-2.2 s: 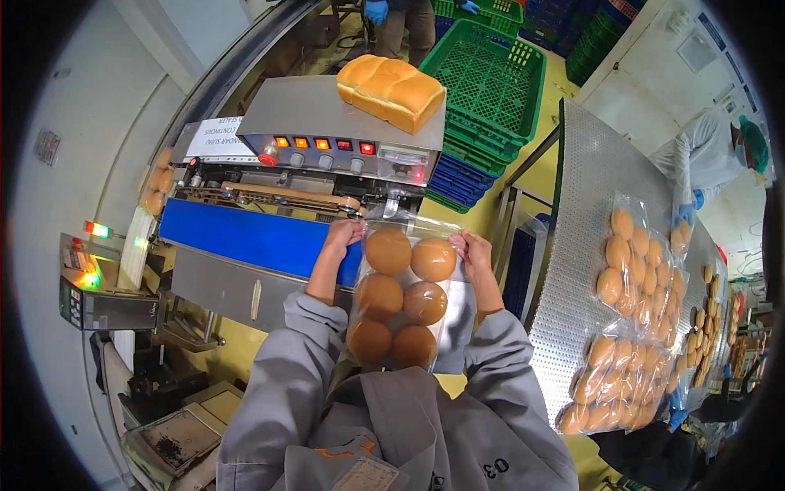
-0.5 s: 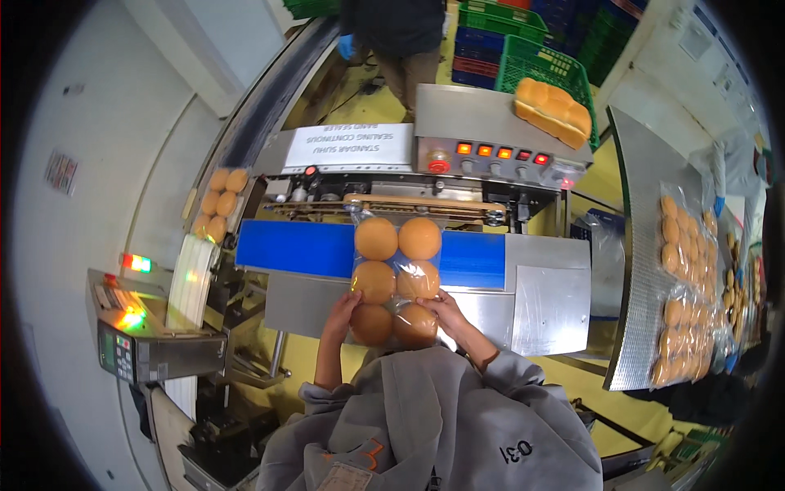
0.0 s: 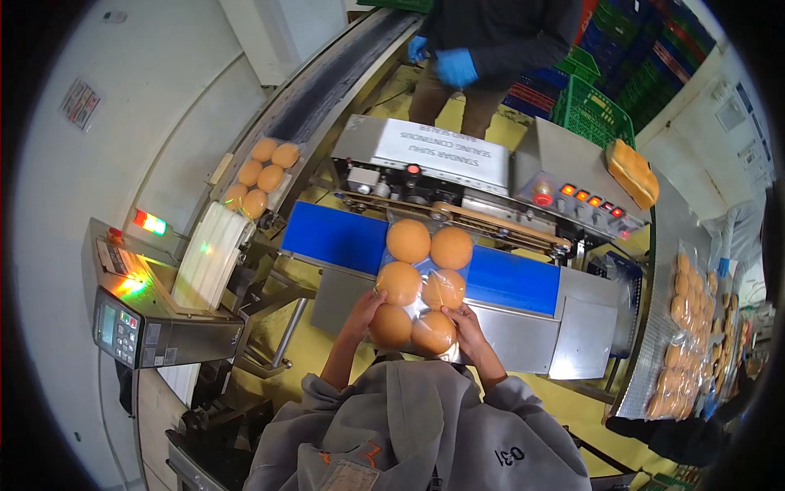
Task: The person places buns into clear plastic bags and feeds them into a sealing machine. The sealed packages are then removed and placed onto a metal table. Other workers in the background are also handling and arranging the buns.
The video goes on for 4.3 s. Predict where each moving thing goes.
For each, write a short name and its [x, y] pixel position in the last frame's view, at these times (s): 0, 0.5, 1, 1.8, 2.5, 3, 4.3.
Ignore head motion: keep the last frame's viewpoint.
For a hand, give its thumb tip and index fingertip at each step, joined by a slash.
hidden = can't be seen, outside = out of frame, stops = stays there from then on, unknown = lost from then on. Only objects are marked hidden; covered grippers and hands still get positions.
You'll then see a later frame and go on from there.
clear bag of six buns: [421, 286] [347, 274] [313, 278] [178, 403] [267, 388] [519, 287] [519, 287]
clear bag of six buns: [669, 381] [669, 381] [669, 381] [669, 381] [669, 381] [668, 377] [651, 317]
left hand: [384, 292]/[391, 293] [343, 286]/[347, 287] [311, 295]/[316, 293] [176, 402]/[178, 396] [490, 350]/[496, 347] [614, 344]/[612, 343] [616, 348]/[620, 344]
right hand: [446, 308]/[445, 301] [403, 299]/[404, 292] [367, 298]/[371, 294] [331, 322]/[330, 315] [601, 363]/[607, 354] [657, 369]/[666, 373] [652, 348]/[654, 345]

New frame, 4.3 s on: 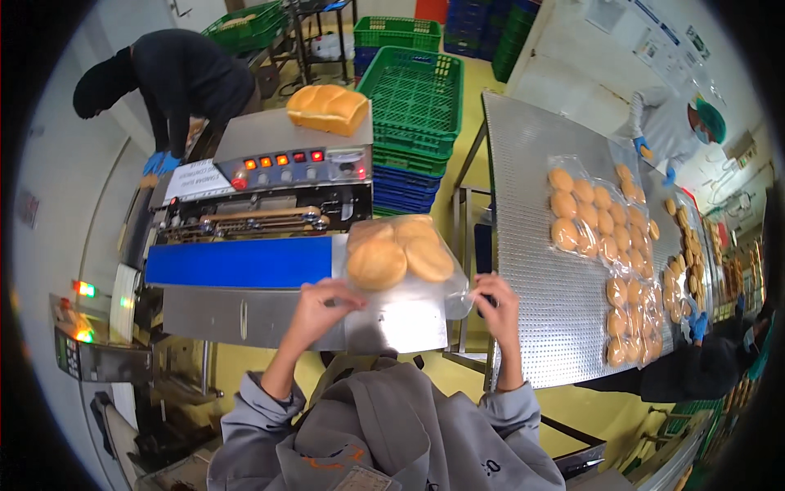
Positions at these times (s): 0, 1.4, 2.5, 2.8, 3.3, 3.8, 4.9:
clear bag of six buns: [402, 255] [393, 282] [381, 304] [380, 307] [376, 295] [389, 290] [299, 283]
left hand: [357, 306]/[358, 300] [359, 355]/[359, 350] [341, 234]/[341, 235] [349, 241]/[352, 245] [338, 234]/[342, 235] [346, 240]/[346, 241] [273, 275]/[272, 271]
right hand: [474, 297]/[477, 292] [456, 350]/[448, 324] [425, 232]/[429, 234] [416, 243]/[415, 244] [413, 221]/[409, 225] [431, 223]/[428, 227] [341, 276]/[356, 275]

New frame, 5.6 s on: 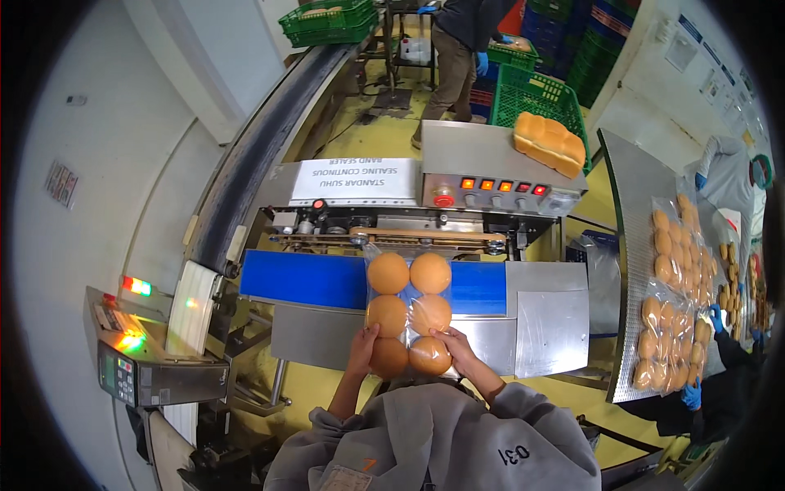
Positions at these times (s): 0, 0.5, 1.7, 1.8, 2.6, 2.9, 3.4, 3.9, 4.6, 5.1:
clear bag of six buns: [410, 314] [367, 311] [290, 334] [284, 339] [283, 106] stops
clear bag of six buns: [654, 344] [654, 344] [654, 344] [654, 344] [654, 344] [654, 344] [654, 338] [633, 344] [532, 340] [533, 337]
left hand: [376, 326]/[380, 327] [337, 321]/[341, 326] [277, 359]/[283, 359] [274, 364]/[281, 364] [211, 388]/[215, 386] [379, 373]/[373, 381] [582, 322]/[578, 329] [612, 301]/[610, 305] [508, 270]/[507, 273] [506, 261]/[503, 260]
right hand: [435, 332]/[434, 330] [392, 328]/[395, 329] [312, 342]/[315, 339] [307, 346]/[310, 343] [353, 319]/[349, 319] [512, 328]/[506, 331] [636, 328]/[649, 332] [634, 298]/[634, 300] [565, 277]/[563, 281] [569, 258]/[567, 262]

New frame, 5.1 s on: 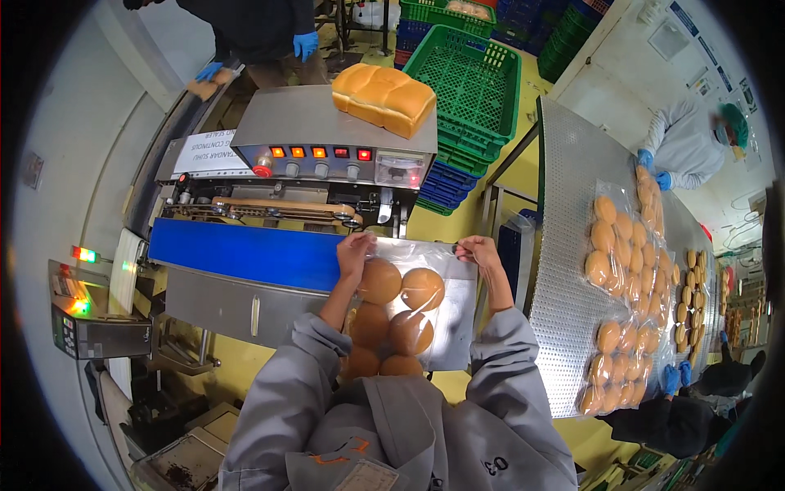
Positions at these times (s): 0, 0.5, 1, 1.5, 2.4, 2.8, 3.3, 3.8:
clear bag of six buns: [390, 327] [394, 325] [400, 327] [412, 308] [392, 301] [362, 294] [312, 289] [259, 284]
left hand: [370, 236]/[370, 235] [363, 237]/[365, 239] [376, 246]/[380, 245] [381, 230]/[386, 233] [352, 230]/[353, 231] [317, 229]/[320, 229] [286, 277]/[282, 266] [242, 290]/[252, 292]
right hand: [460, 239]/[458, 243] [443, 255]/[443, 250] [451, 251]/[449, 254] [471, 242]/[467, 242] [452, 231]/[447, 234] [415, 221]/[412, 224] [355, 289]/[373, 285] [291, 303]/[295, 296]

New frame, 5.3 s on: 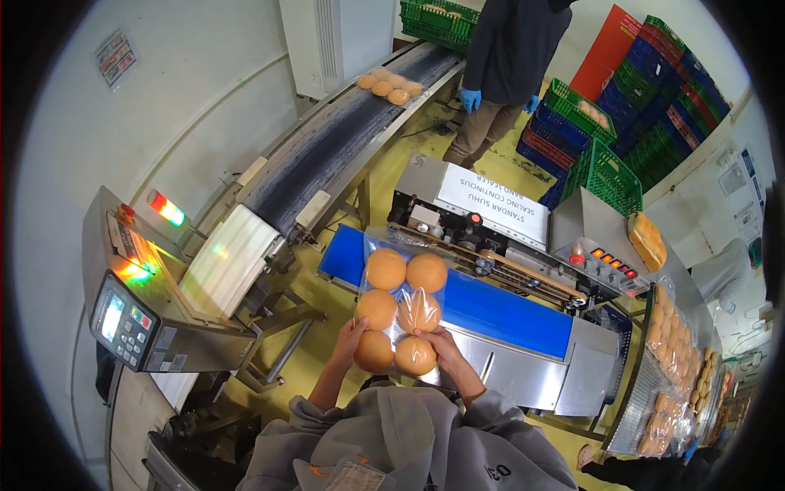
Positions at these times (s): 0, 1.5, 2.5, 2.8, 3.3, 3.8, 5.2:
clear bag of six buns: [399, 311] [365, 118] stops
clear bag of six buns: [662, 325] [662, 325] [661, 332] [648, 373] [628, 377] [576, 375] [572, 362]
left hand: [366, 318]/[369, 324] [256, 369]/[265, 373] [629, 351]/[621, 356] [638, 330]/[634, 332] [627, 328]/[625, 332] [566, 314]/[564, 317] [549, 305]/[550, 306]
right hand: [418, 332]/[418, 326] [407, 351]/[401, 351] [635, 355]/[647, 341] [626, 404]/[634, 392] [639, 343]/[638, 342] [600, 325]/[596, 325] [599, 316]/[595, 317]

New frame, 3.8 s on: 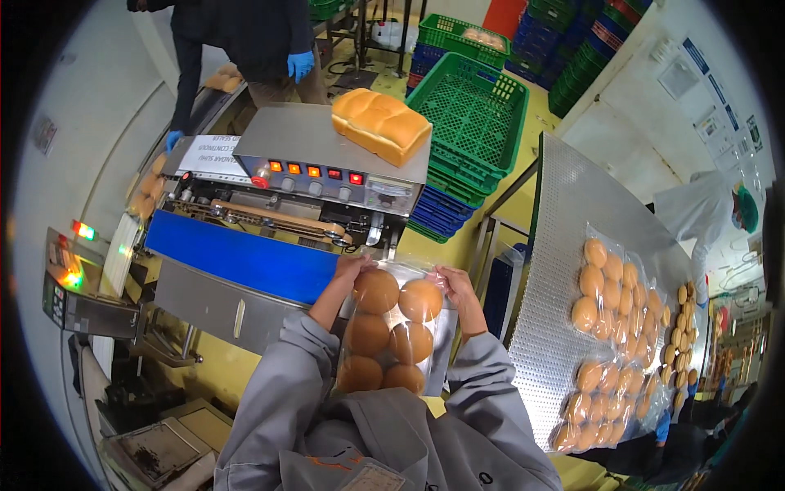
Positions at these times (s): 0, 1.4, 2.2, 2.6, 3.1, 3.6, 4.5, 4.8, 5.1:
clear bag of six buns: [389, 336] [369, 316] [282, 298] [232, 289] [206, 274] [159, 259] [125, 262] [116, 301] [101, 361]
left hand: [368, 257]/[372, 261] [336, 247]/[340, 248] [275, 279]/[277, 274] [242, 289]/[249, 290] [214, 282]/[215, 288] [190, 273]/[197, 277] [156, 283]/[164, 282] [143, 333]/[149, 330] [125, 354]/[129, 353]
right hand: [439, 268]/[434, 269] [432, 255]/[427, 257] [346, 303]/[357, 304] [285, 314]/[289, 307] [252, 303]/[254, 298] [212, 291]/[216, 286] [181, 289]/[187, 287] [165, 307]/[170, 303] [162, 291]/[166, 291]

